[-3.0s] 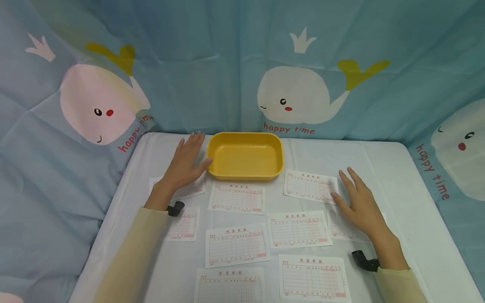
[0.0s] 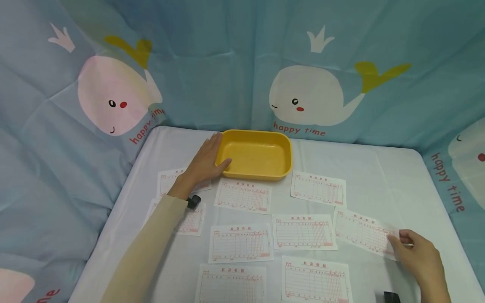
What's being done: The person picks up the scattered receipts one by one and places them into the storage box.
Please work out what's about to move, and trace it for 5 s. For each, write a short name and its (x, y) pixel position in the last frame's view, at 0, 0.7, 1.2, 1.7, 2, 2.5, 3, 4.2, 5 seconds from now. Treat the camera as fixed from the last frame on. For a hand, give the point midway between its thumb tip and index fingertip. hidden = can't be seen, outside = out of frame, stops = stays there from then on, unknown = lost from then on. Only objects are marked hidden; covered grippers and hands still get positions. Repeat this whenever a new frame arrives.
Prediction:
white receipt with red print: (367, 235) (372, 228) (368, 216) (357, 200) (344, 192) (324, 178) (299, 161) (260, 151) (251, 161)
right hand: (396, 239) (408, 234) (400, 217) (388, 205) (372, 195) (350, 180) (321, 163) (275, 148) (283, 145)

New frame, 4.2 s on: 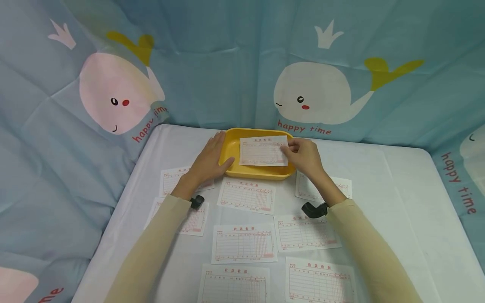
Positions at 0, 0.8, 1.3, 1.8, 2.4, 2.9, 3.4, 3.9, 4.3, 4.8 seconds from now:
white receipt with red print: (264, 151) (254, 160) stops
white receipt with red print: (324, 188) (324, 188) (324, 188) (324, 188) (324, 188) (335, 190) (333, 190) (333, 193) (335, 200) (332, 194)
right hand: (279, 147) (287, 144) (314, 155) (323, 175) (339, 183) (343, 188) (341, 190) (342, 189) (343, 192) (346, 193)

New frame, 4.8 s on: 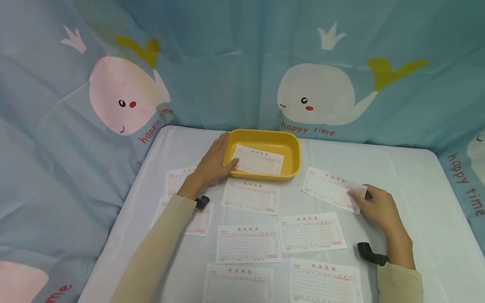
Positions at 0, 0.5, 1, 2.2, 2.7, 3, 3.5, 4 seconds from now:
white receipt with red print: (333, 189) (333, 189) (337, 185) (337, 187) (335, 188) (335, 187) (336, 187) (338, 167)
right hand: (350, 194) (352, 193) (357, 188) (356, 188) (354, 192) (356, 194) (357, 191) (360, 170)

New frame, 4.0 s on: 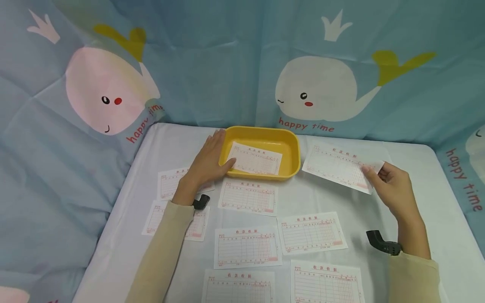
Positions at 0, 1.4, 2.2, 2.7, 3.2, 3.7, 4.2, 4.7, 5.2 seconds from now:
white receipt with red print: (341, 167) (281, 144) (262, 148) (254, 152) (255, 158) stops
right hand: (362, 169) (295, 140) (275, 141) (268, 146) (286, 144) (293, 166) (309, 199) (318, 219) (322, 224)

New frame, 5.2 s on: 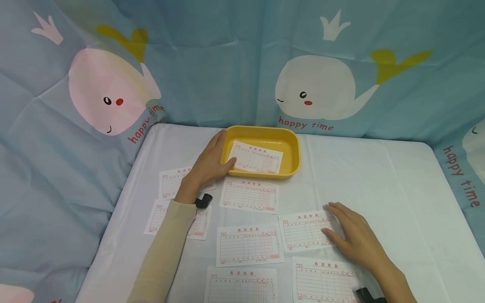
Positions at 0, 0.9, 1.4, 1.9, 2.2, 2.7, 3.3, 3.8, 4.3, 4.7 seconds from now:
white receipt with red print: (312, 231) (313, 229) (314, 229) (313, 228) (312, 224) (313, 221) (313, 216) (313, 209) (313, 198) (313, 190)
right hand: (322, 221) (328, 226) (330, 229) (329, 229) (330, 227) (332, 225) (332, 216) (332, 209) (334, 199) (333, 190)

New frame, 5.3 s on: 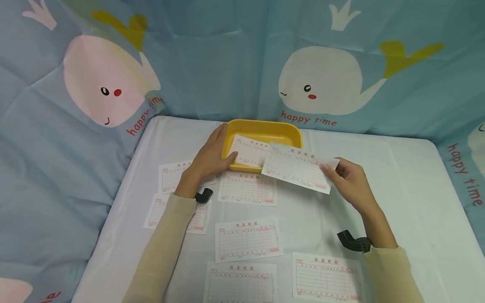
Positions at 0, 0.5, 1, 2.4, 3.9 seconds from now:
white receipt with red print: (299, 167) (288, 154) (279, 145) (259, 149) (259, 152)
right hand: (319, 168) (306, 153) (295, 143) (272, 140) (308, 194)

